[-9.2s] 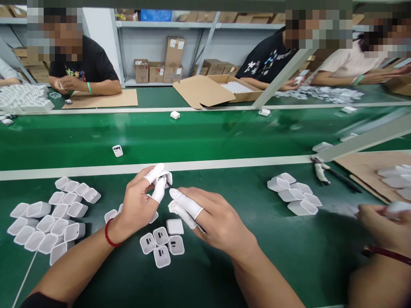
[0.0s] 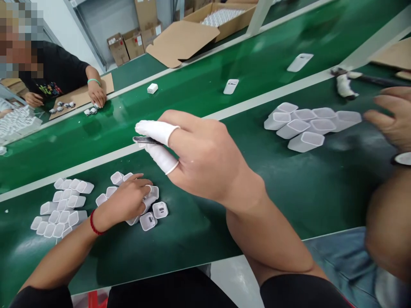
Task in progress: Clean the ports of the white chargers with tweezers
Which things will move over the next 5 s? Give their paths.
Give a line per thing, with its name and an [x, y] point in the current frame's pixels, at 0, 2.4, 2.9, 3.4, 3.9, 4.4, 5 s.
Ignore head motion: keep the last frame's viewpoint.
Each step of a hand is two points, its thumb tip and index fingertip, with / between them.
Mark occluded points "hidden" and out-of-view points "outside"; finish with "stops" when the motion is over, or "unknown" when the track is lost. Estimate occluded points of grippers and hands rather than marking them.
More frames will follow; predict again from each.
black tweezers: [146, 140] [130, 157] [133, 150] [136, 143] [132, 143] hidden hidden
white charger shell: [152, 194] hidden hidden hidden hidden [155, 187] [155, 187]
right hand: [151, 139]/[153, 145] [152, 159]/[154, 166] [143, 163]/[148, 163] [140, 143]/[151, 147] [138, 150]/[140, 149] [180, 135]/[176, 141] [181, 127]/[178, 129]

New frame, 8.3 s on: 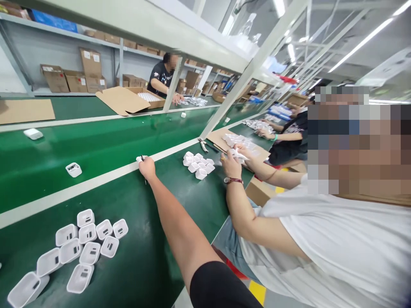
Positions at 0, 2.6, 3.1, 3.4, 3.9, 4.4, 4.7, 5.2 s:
black tweezers: [144, 168] [135, 173] [136, 172] [136, 171] [136, 170] [138, 171] [137, 172] [135, 187]
charger plug insert with circuit board: hidden [24, 175] [24, 175] [24, 175] [57, 166] [80, 160] [92, 163] [116, 216]
right hand: [139, 158]/[139, 161] [132, 174]/[136, 175] unknown

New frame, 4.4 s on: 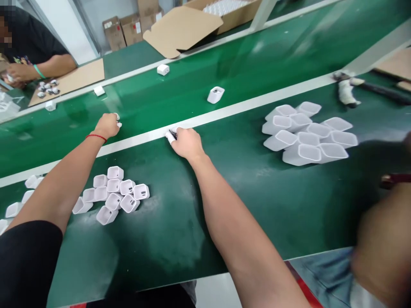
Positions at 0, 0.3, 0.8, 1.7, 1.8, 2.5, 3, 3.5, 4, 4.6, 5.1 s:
black tweezers: [173, 134] [172, 136] [157, 153] [177, 170] [176, 171] [162, 176] [152, 181] [155, 179] [149, 188] [143, 189] [160, 174]
white charger shell: [141, 192] [141, 192] [141, 192] [143, 187] [140, 181] [139, 180] [133, 171] [130, 174] [132, 174] [131, 177] [137, 174]
charger plug insert with circuit board: [118, 121] [117, 124] [117, 182] [156, 158] [156, 156] [139, 166] [113, 173] [121, 171] [118, 177] [123, 179] [126, 174]
left hand: [118, 126]/[117, 123] [124, 127]/[122, 115] [135, 187]/[135, 161] [131, 192]/[141, 188] [136, 188]/[144, 175] [135, 188]/[139, 180] [127, 181]/[131, 173] [132, 182]/[132, 165] [133, 181]/[137, 163] [129, 182]/[140, 167] [135, 187]/[141, 164]
right hand: [169, 135]/[173, 137] [168, 136]/[174, 139] [144, 155]/[150, 157] [154, 159]/[154, 155] [156, 158]/[154, 153] [146, 168]/[151, 157] [142, 166]/[141, 163] [140, 173]/[145, 157] [141, 184]/[135, 166] [137, 186]/[123, 172] [148, 166]/[144, 164]

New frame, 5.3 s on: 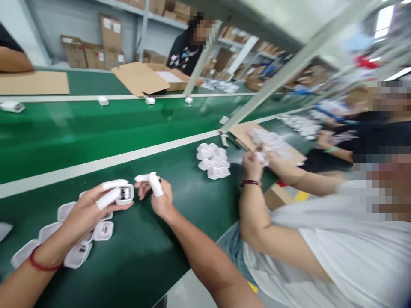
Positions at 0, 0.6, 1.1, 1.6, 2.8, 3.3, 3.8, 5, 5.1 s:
black tweezers: [153, 184] [157, 166] [150, 198] [142, 211] [142, 202] [145, 173] [146, 172] [166, 152] [163, 159]
white charger shell: [125, 194] [119, 189] [118, 185] [122, 188] [112, 179] [101, 176] [106, 170] [119, 146] [119, 146]
charger plug insert with circuit board: [125, 193] [120, 188] [117, 184] [122, 188] [112, 179] hidden hidden hidden hidden
left hand: [124, 190]/[128, 183] [123, 186]/[122, 180] [118, 185]/[118, 176] [119, 190]/[123, 181] [113, 180]/[110, 172] [95, 168]/[103, 175] [100, 161]/[103, 166] [165, 260]/[175, 247] [164, 258]/[175, 245]
right hand: [154, 173]/[137, 183] [170, 160]/[157, 164] [147, 198]/[141, 193] [136, 206]/[126, 200] [144, 203]/[139, 195] [143, 173]/[140, 166] [143, 172]/[140, 166] [157, 161]/[159, 157] [158, 159]/[158, 159]

